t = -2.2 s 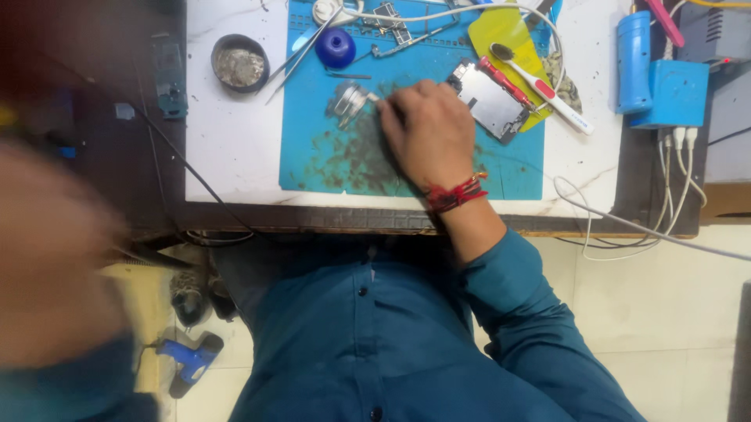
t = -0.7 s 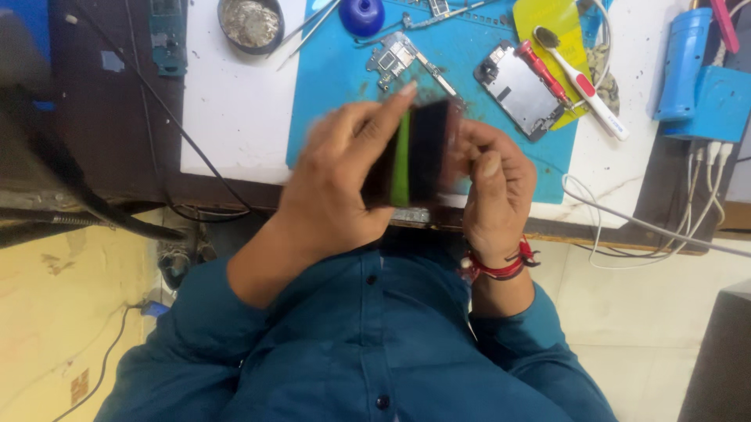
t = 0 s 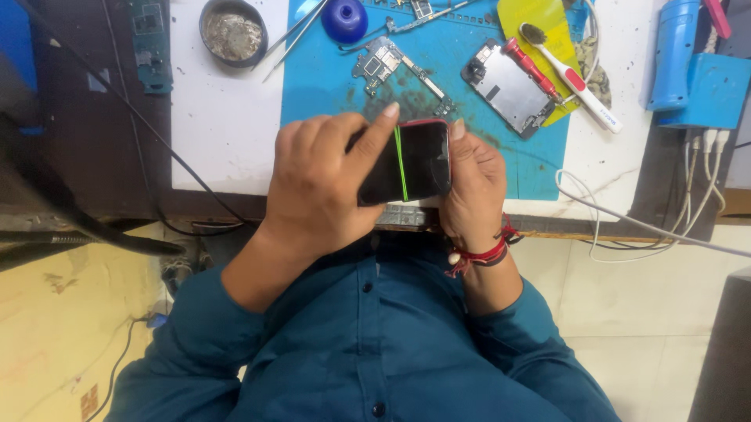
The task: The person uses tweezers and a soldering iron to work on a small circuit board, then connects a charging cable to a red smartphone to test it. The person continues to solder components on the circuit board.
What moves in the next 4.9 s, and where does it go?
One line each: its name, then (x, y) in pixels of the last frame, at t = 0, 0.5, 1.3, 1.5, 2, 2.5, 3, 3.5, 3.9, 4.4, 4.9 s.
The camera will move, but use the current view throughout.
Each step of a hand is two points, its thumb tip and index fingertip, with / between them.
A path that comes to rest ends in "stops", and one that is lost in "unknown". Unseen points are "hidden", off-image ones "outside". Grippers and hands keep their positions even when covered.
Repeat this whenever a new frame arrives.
red smartphone with green rubber band: (387, 164) (376, 155) (246, 99) (255, 104) (350, 155) (368, 174) (387, 133) (329, 129) (280, 99) (341, 81) (344, 92)
translucent brownish phone case: hidden hidden (403, 116) (396, 110) (388, 113) (423, 108) stops
left hand: (382, 189)/(394, 109) (393, 196)/(381, 97) (133, 92)/(258, 36) (142, 89)/(274, 49) (366, 239)/(352, 100) (391, 236)/(383, 120) (336, 184)/(321, 90) (261, 147)/(357, 89) (286, 145)/(307, 101) (364, 146)/(331, 83) (367, 152)/(335, 93)
right hand: (460, 127)/(426, 132) (454, 135)/(421, 116) (467, 121)/(458, 98) (447, 118)/(462, 79) (423, 139)/(441, 110) (427, 186)/(423, 155) (434, 184)/(441, 154) (432, 258)/(440, 249) (477, 261)/(483, 256) (647, 275)/(621, 278) outside/(749, 240)

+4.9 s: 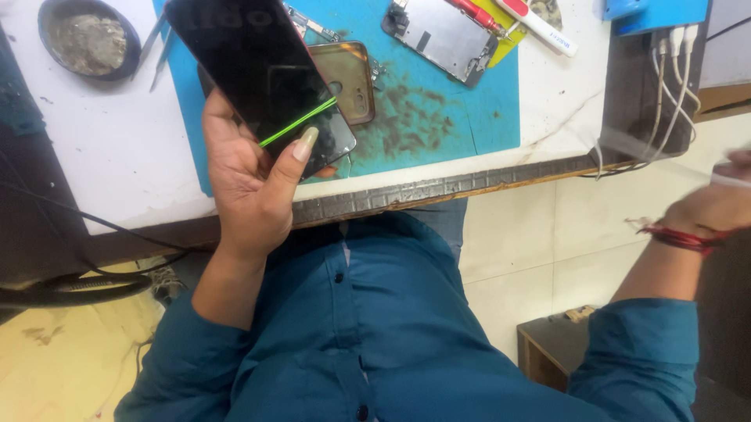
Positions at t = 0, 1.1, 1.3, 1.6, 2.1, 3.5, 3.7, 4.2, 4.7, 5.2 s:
red smartphone with green rubber band: (261, 76) (272, 78) (285, 76) (289, 83) (415, 230) (248, 113) (270, 118) (267, 118) (240, 110) (253, 86)
white charging cable: hidden (578, 208) (503, 263) (523, 249) hidden (384, 163) (374, 167) (361, 171) (354, 161) (363, 194)
left hand: (306, 139)/(251, 80) (315, 142)/(266, 81) (328, 143)/(279, 81) (327, 140)/(300, 90) (394, 246)/(428, 207) (246, 139)/(259, 104) (259, 138)/(280, 108) (265, 143)/(278, 106) (274, 145)/(275, 115) (293, 128)/(286, 98)
right hand: (732, 133)/(730, 134) (537, 213)/(533, 215) (493, 289)/(497, 298) (482, 286)/(486, 297) (573, 215)/(495, 240) (398, 169)/(385, 162) (393, 172)/(381, 176) (376, 176)/(376, 175) (361, 161)/(364, 160) (355, 136)/(352, 100)

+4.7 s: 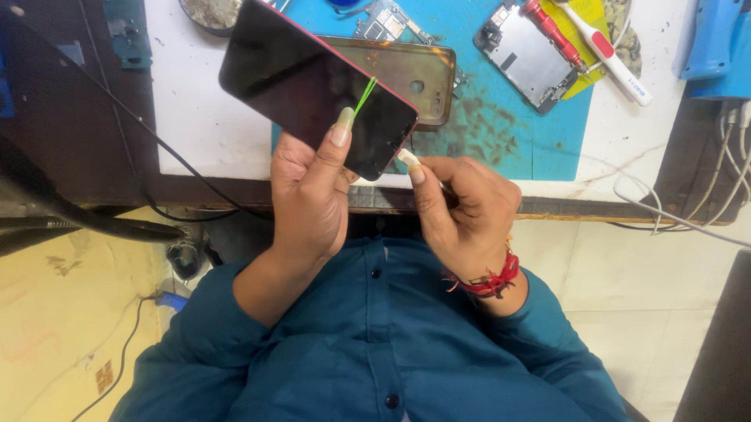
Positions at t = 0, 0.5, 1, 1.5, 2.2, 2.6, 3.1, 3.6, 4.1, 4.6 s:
red smartphone with green rubber band: (317, 89) (334, 70) (378, 59) (383, 60) stops
white charging cable: (410, 161) (410, 194) stops
left hand: (340, 129)/(347, 101) (360, 117)/(360, 88) (385, 143)/(356, 43) (387, 143)/(352, 45) (393, 144)/(358, 48) (393, 143)/(359, 48) (392, 144)/(358, 49) (390, 143)/(357, 45) (390, 143)/(355, 49) (389, 140)/(365, 61)
right hand: (416, 162)/(420, 162) (416, 138)/(420, 103) (429, 121)/(425, 99) stops

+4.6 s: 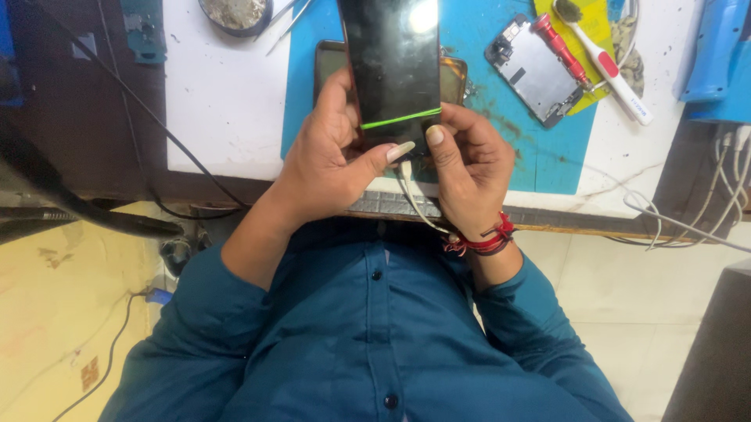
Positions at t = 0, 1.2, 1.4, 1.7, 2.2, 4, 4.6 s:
red smartphone with green rubber band: (393, 70) (375, 122) (388, 148) (406, 137) (421, 160) hidden hidden
translucent brownish phone case: (331, 64) (454, 101) (394, 197) (386, 193) (433, 108) hidden hidden
white charging cable: (414, 204) (444, 236) stops
small L-shaped circuit board: hidden (405, 35) (405, 35) (405, 35) (405, 35) (402, 37) (391, 82)
left hand: (395, 147)/(375, 67) (346, 137)/(355, 87) (362, 135)/(372, 109) (299, 85)/(338, 86) (344, 150)/(382, 138) unknown
right hand: (433, 132)/(435, 108) (489, 73)/(477, 62) (470, 104)/(443, 86) (473, 115)/(473, 83) (504, 92)/(478, 84) (451, 74)/(449, 55) (459, 83)/(458, 67)

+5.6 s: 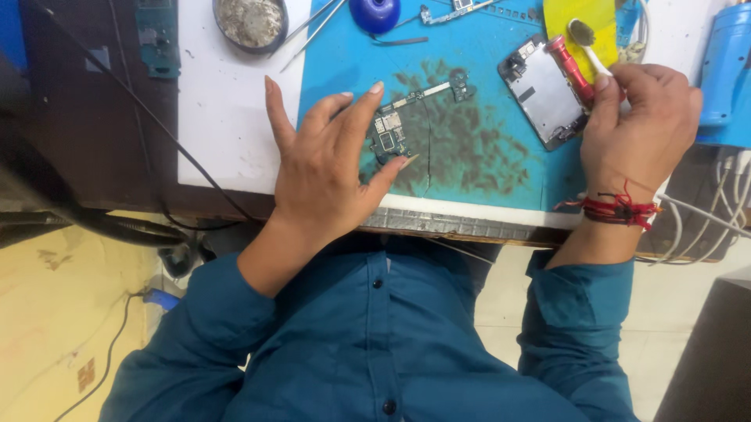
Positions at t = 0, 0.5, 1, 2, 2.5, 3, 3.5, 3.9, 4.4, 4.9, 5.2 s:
white and red toothbrush: (602, 70) (464, 116) (452, 125) (448, 131) (476, 113) (432, 97) (437, 96) (479, 134) (490, 125) (466, 146) (495, 121)
left hand: (401, 163)/(375, 90) (405, 164)/(381, 92) (404, 165)/(396, 124) (407, 163)/(400, 123) (421, 176)/(395, 111) (414, 185)/(392, 143) stops
right hand: (612, 88)/(618, 81) (465, 146)/(458, 123) (459, 157)/(447, 125) (454, 153)/(438, 117) (482, 132)/(484, 119) (448, 123)/(446, 100) (443, 113)/(452, 96) (435, 120)/(426, 96) (438, 122)/(419, 99) (432, 123)/(414, 101) (437, 118)/(419, 96)

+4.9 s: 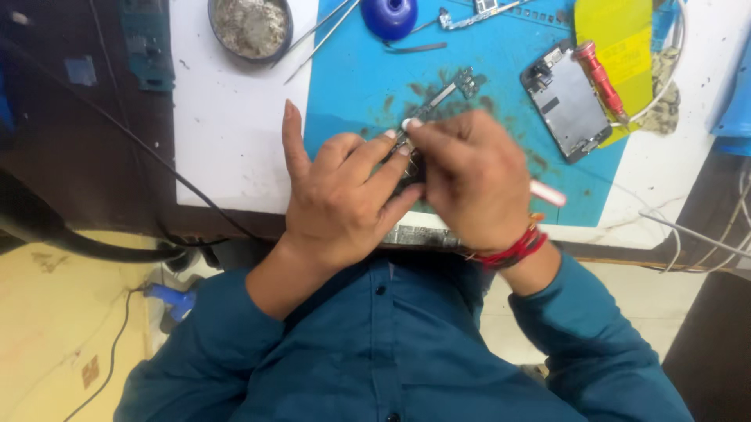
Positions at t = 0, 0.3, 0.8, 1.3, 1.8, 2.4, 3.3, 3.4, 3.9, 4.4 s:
small L-shaped circuit board: (407, 141) (413, 143) (411, 140) (409, 138) (407, 135) (407, 135) (407, 135) (410, 140) (412, 126) (411, 124)
white and red toothbrush: (483, 162) (516, 136) (496, 153) (519, 39) (617, 71) stops
metal tweezers: (322, 32) (322, 32) (322, 32) (322, 32) (322, 10) (313, 20) (524, 173) (540, 161) (499, 143) (489, 147)
left hand: (416, 189)/(402, 152) (420, 189)/(403, 153) (417, 186)/(402, 149) (430, 171)/(398, 125) (313, 67)/(294, 52) (278, 78)/(275, 80) (407, 186)/(384, 178) (413, 178)/(399, 155) (423, 184)/(409, 140) (425, 185)/(409, 145)
right hand: (443, 128)/(425, 106) (449, 123)/(431, 101) (448, 130)/(429, 108) (517, 77)/(516, 49) (444, 176)/(457, 159) (507, 144)/(546, 109) (476, 145)/(483, 129) (485, 135)/(488, 114) (453, 128)/(458, 97) (438, 136)/(443, 113)

